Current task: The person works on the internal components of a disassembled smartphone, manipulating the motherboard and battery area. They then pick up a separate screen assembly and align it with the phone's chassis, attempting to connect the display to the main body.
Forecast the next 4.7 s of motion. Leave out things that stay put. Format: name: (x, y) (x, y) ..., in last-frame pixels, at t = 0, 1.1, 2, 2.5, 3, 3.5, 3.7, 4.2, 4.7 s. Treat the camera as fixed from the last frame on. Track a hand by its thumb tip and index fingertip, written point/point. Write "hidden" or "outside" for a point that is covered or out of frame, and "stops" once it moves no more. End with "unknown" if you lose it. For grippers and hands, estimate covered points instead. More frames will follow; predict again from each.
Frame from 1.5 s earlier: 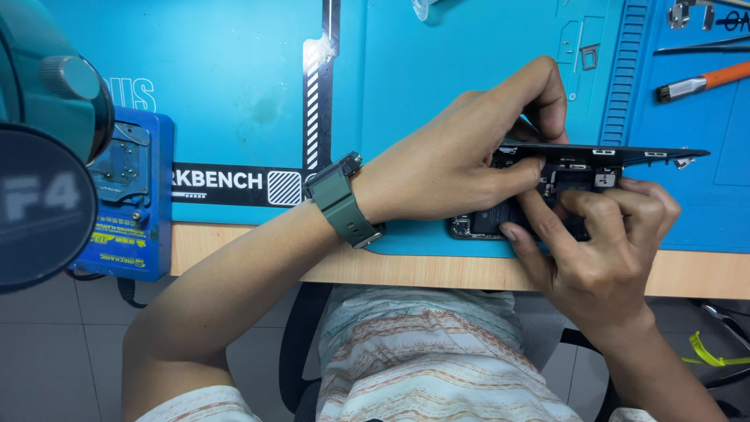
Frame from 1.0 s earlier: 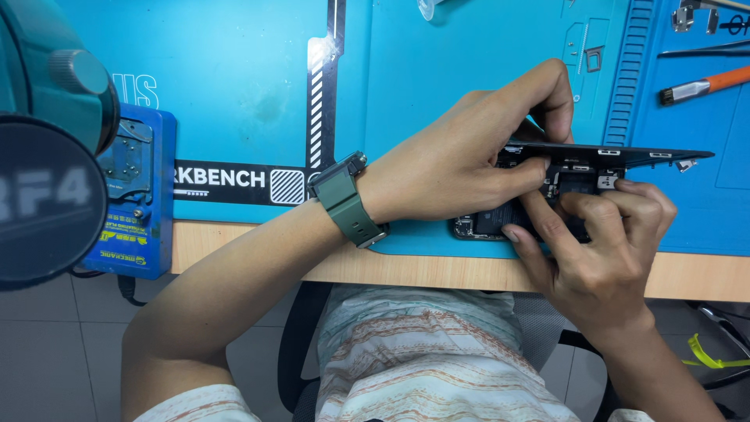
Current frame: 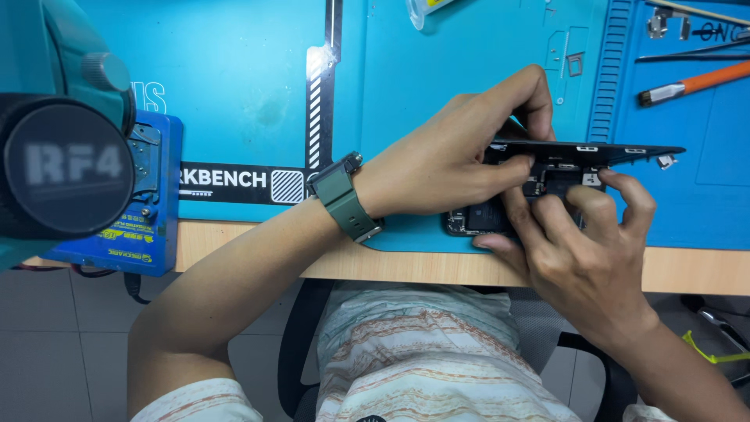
left hand: (521, 155)/(537, 135) (563, 154)/(554, 144) (562, 152)/(555, 140) stops
right hand: (473, 236)/(512, 179) (518, 240)/(546, 195) (520, 238)/(549, 191) (521, 236)/(552, 190) stops

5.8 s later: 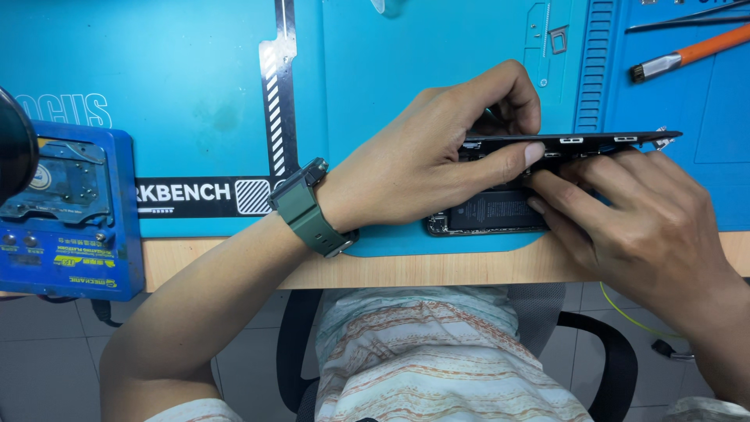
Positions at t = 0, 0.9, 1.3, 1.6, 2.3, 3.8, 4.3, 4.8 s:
black smartphone screen assembly: (564, 142) (572, 143) (536, 141) (535, 140) (530, 144) (529, 148) stops
left hand: (539, 146)/(528, 135) (551, 148)/(561, 129) (546, 226)/(547, 203) (555, 222)/(544, 184) (542, 224)/(532, 194) (536, 244)/(536, 178) (531, 233)/(529, 177) (532, 238)/(534, 181)
right hand: (540, 199)/(540, 177) (612, 151)/(646, 106) (597, 144)/(617, 117) (596, 142)/(618, 114) (593, 145)/(615, 116) (592, 148)/(614, 119) stops

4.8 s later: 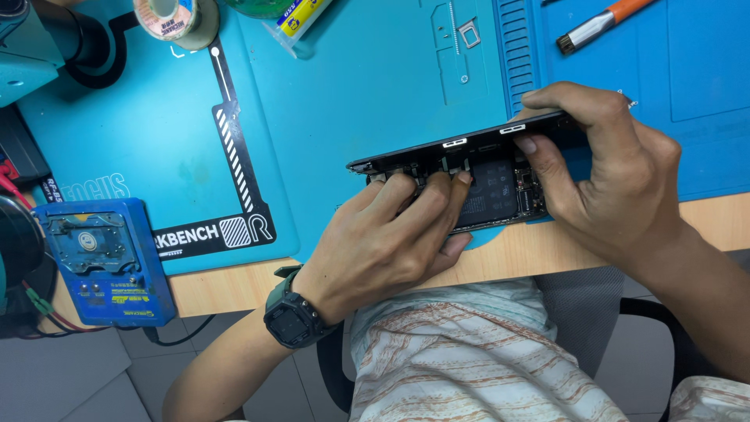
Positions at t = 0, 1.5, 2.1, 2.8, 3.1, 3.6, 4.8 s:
black smartphone screen assembly: (463, 144) (469, 134) (457, 130) (463, 134) (464, 134) (461, 138) (452, 149)
left hand: (471, 233)/(463, 176) (446, 218)/(440, 185) (413, 152)/(434, 139) (428, 173)/(435, 158) (428, 170)/(435, 158) (428, 181)/(429, 170) (413, 187)/(425, 181)
right hand: (524, 131)/(538, 96) (531, 122)/(541, 87) (504, 229)/(520, 191) (455, 262)/(484, 205) (447, 263)/(491, 203) (441, 259)/(482, 203) (446, 252)/(493, 194)

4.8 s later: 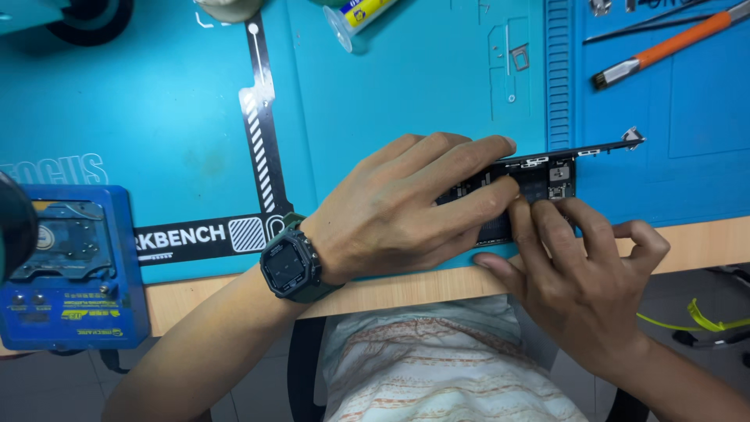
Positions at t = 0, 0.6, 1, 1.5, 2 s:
left hand: (489, 194)/(503, 189) (492, 195)/(503, 186) (496, 191)/(522, 167) (493, 191)/(526, 157) (490, 189)/(520, 160)
right hand: (476, 262)/(522, 208) (502, 239)/(523, 200) (481, 256)/(522, 190) (524, 252)/(551, 199) (503, 249)/(519, 191)

